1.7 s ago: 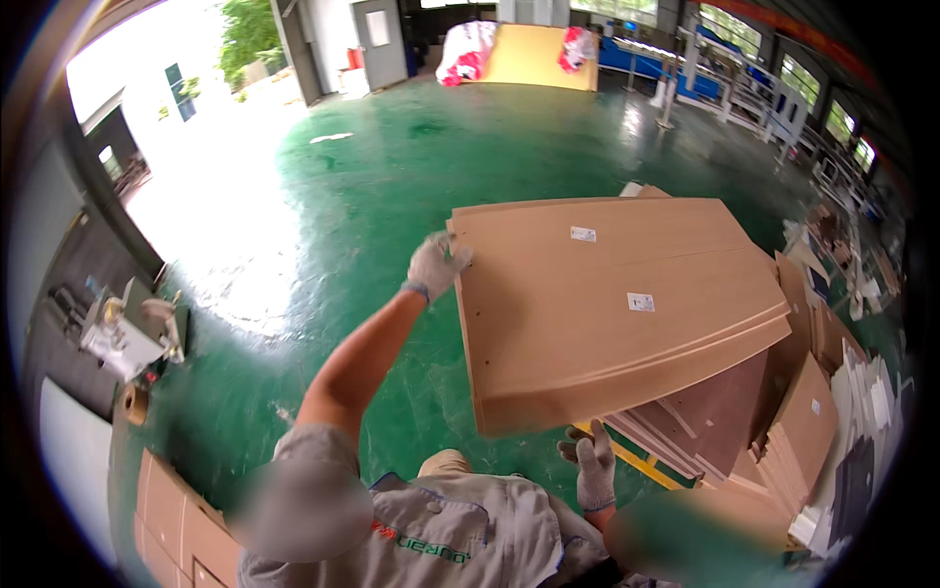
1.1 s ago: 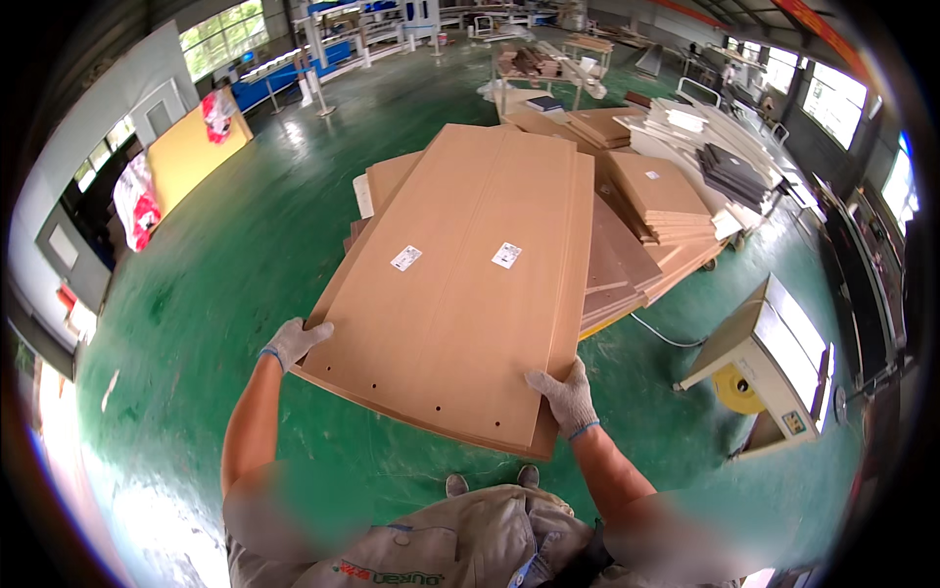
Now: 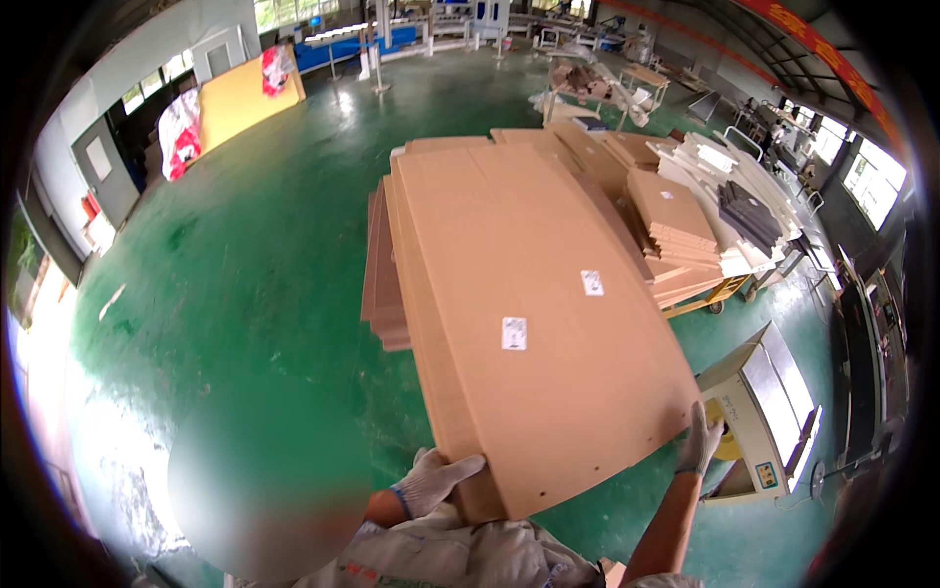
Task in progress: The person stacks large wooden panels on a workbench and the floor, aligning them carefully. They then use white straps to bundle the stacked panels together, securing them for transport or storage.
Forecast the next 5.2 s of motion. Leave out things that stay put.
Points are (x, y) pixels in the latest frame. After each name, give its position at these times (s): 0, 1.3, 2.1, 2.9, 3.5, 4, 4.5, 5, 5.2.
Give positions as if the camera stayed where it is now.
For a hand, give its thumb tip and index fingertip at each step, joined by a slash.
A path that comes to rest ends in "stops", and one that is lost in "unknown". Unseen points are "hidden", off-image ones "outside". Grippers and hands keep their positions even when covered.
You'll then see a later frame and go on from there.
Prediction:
stack of light brown wooden panels: (529, 301) (554, 288) (539, 270) (758, 366) (734, 428) (757, 407) (756, 410) (767, 408) (770, 405)
left hand: (479, 460)/(482, 453) (377, 198)/(380, 206) (372, 203)/(379, 211) (676, 202)/(681, 216) (742, 308)/(736, 322) (757, 351)/(746, 358) (724, 397)/(709, 385) (728, 409)/(714, 387) (738, 395)/(726, 373)
right hand: (691, 403)/(693, 394) (748, 365)/(740, 388) (726, 383)/(720, 382) (746, 569)/(742, 562) outside/(674, 586) (720, 538)/(715, 534) (736, 522)/(720, 530) (766, 467)/(769, 479) (778, 449)/(781, 457)

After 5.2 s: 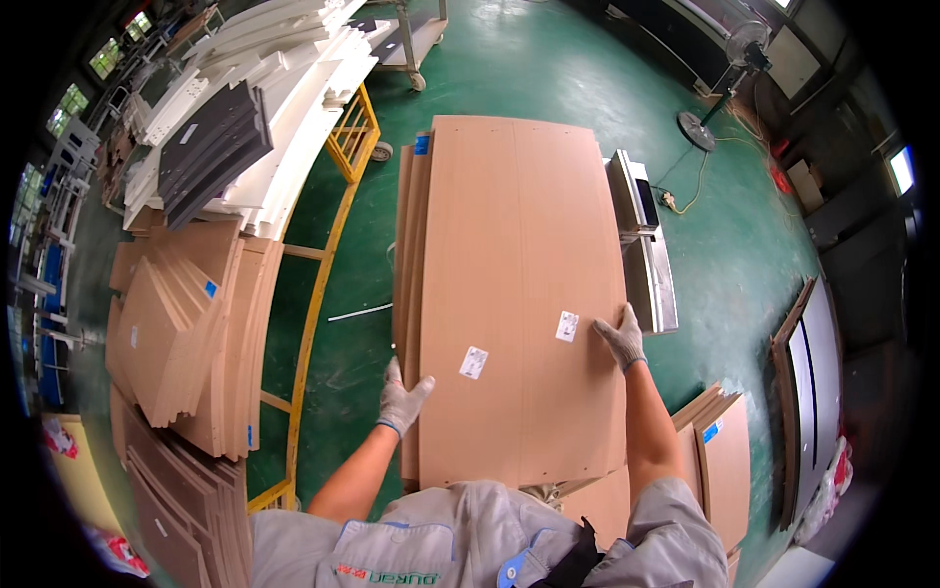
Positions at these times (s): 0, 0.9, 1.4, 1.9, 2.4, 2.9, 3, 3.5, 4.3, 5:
stack of light brown wooden panels: (514, 294) (507, 298) (505, 309) (507, 320) (509, 320) (502, 313) (502, 314) (503, 314) (506, 314) (514, 352)
left hand: (433, 381)/(394, 357) (422, 399)/(400, 381) (409, 407)/(395, 399) (434, 453)/(393, 428) (447, 462)/(408, 438) (442, 458)/(406, 436) (442, 457)/(407, 436) (439, 453)/(403, 430) (420, 433)/(400, 422) (458, 474)/(435, 463)
right hand: (598, 321)/(619, 305) (597, 384)/(622, 373) (589, 431)/(617, 420) (577, 451)/(610, 427) (579, 459)/(613, 432) (573, 469)/(608, 440) (573, 469)/(608, 440) (573, 465)/(603, 441) (598, 434)/(620, 418) (619, 451)/(620, 440)

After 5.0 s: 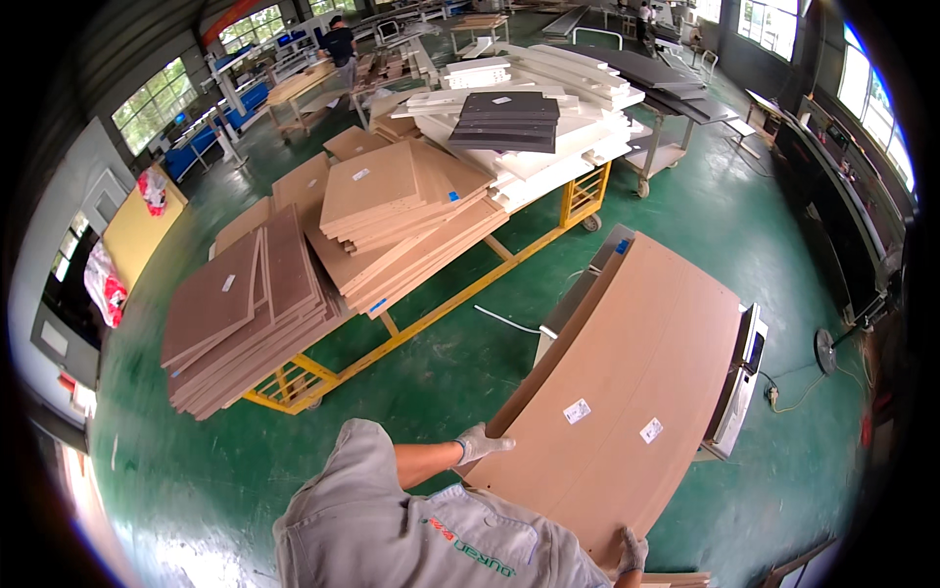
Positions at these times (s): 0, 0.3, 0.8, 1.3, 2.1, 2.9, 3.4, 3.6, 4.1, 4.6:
stack of light brown wooden panels: (617, 390) (622, 416) (626, 420) (633, 399) (663, 385) (672, 378) (670, 379) (680, 369) (671, 378) (694, 349)
left hand: (513, 444)/(494, 432) (505, 474)/(490, 458) (489, 480)/(476, 463) (518, 390)/(508, 396) (550, 431)/(547, 440) (562, 372)/(558, 390) (556, 367)/(552, 383) (571, 358)/(566, 378) (562, 384)/(554, 403) (612, 259)/(603, 270)
right hand: (625, 532)/(629, 528) (610, 560)/(613, 554) (654, 488)/(689, 481) (657, 383)/(692, 369) (690, 330)/(718, 323) (682, 494)/(673, 498) (670, 498)/(661, 502) (686, 487)/(675, 492) (721, 324)/(746, 317) (714, 294)/(741, 289)

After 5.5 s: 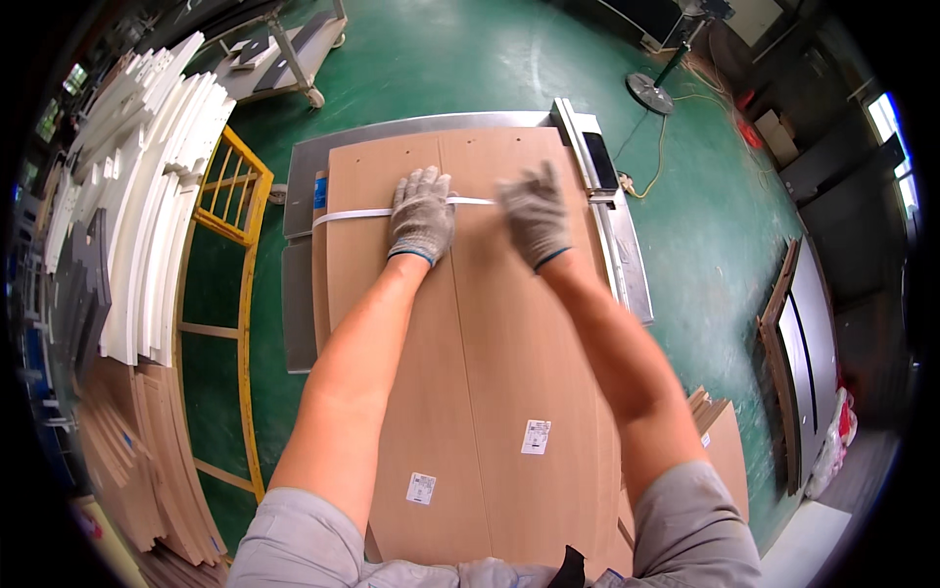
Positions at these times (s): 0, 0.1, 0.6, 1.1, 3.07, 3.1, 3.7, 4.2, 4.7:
stack of light brown wooden panels: (467, 338) (467, 334) (472, 332) (470, 333) (468, 344) (467, 347) (469, 391) (449, 291) (449, 114)
white plastic strap: (464, 200) (472, 202) (529, 179) (518, 147) (460, 183) (463, 182) (449, 195) (436, 104) (453, 16)
right hand: (524, 205)/(525, 209) (614, 208)/(616, 216) (749, 231)/(743, 230) (600, 189)/(597, 190) (594, 508)/(599, 489) (595, 508)/(598, 490) (597, 521)/(604, 502) (579, 461)/(584, 439) (565, 249)/(570, 256)

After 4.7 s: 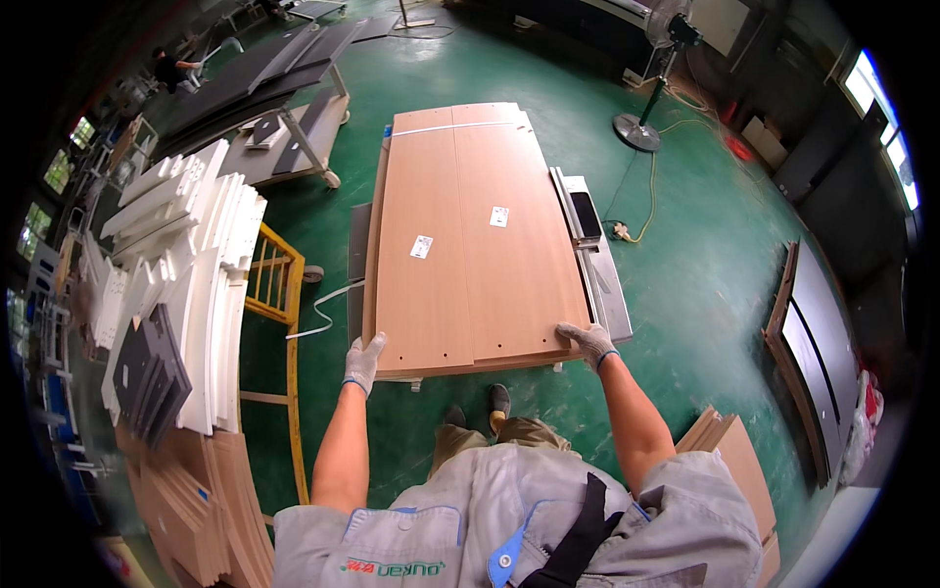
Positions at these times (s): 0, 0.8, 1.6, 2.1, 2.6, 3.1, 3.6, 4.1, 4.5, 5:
stack of light brown wooden panels: (463, 228) (459, 253) (465, 321) (449, 280) (455, 280) (446, 279) (459, 273) stops
white plastic strap: (455, 125) (452, 133) (425, 194) (395, 160) (409, 159) (395, 162) stops
white plastic strap: (319, 306) (319, 306) (319, 306) (319, 306) (425, 504) (426, 351) (531, 357) (530, 340) (526, 349) (521, 343)
left hand: (381, 336)/(377, 335) (382, 368)/(376, 364) (410, 474)/(404, 466) (424, 423)/(394, 425) (379, 417)/(375, 422) (504, 362)/(502, 348) (516, 363)/(509, 345) (510, 362)/(502, 343) stops
right hand: (559, 329)/(566, 329) (558, 361)/(576, 357) (593, 419)/(605, 406) (580, 351)/(603, 330) (539, 352)/(564, 317) (540, 357)/(551, 332) (654, 303)/(654, 305) (630, 290)/(627, 290) (608, 290)/(607, 292) (590, 305)/(584, 307)

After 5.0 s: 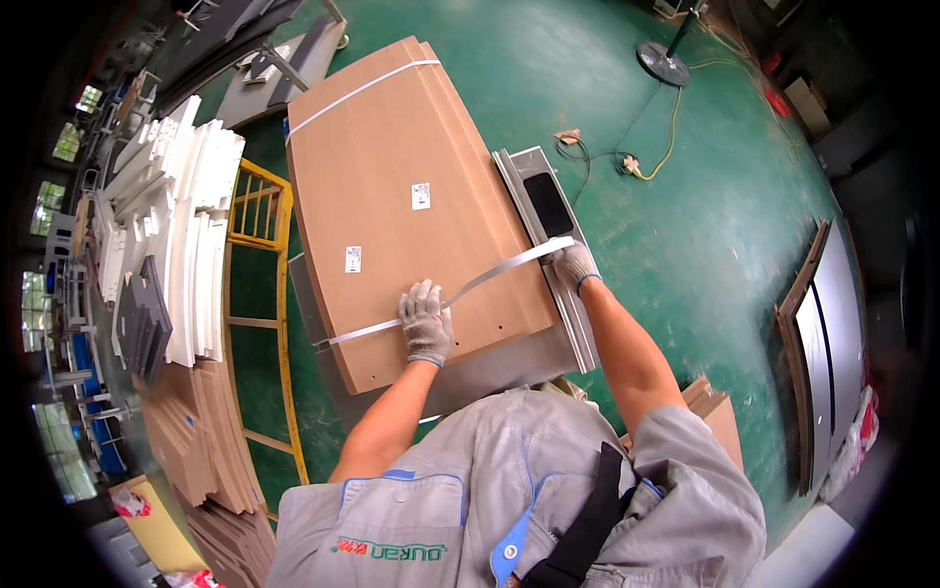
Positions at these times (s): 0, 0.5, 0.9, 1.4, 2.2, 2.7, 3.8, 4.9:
stack of light brown wooden panels: (397, 209) (392, 212) (391, 211) (379, 202) (378, 202) (379, 201) (379, 262) (409, 497)
white plastic strap: (360, 87) (360, 87) (360, 87) (360, 87) (360, 87) (358, 92) (356, 130) (311, 347)
white plastic strap: (474, 282) (471, 278) (465, 293) (456, 299) (428, 301) (431, 297) (422, 351) (445, 523)
left hand: (444, 309)/(435, 288) (443, 305)/(436, 287) (448, 305)/(440, 283) (453, 305)/(440, 285) (403, 324)/(373, 315) (373, 335)/(348, 337) (334, 370)/(345, 383) (386, 537)/(402, 537)
right hand: (553, 249)/(547, 249) (576, 237)/(576, 239) (547, 254)/(552, 254) (536, 300)/(549, 272) (497, 288)/(530, 256) (506, 279)/(545, 252) (507, 343)/(530, 337) (489, 545)/(488, 530)

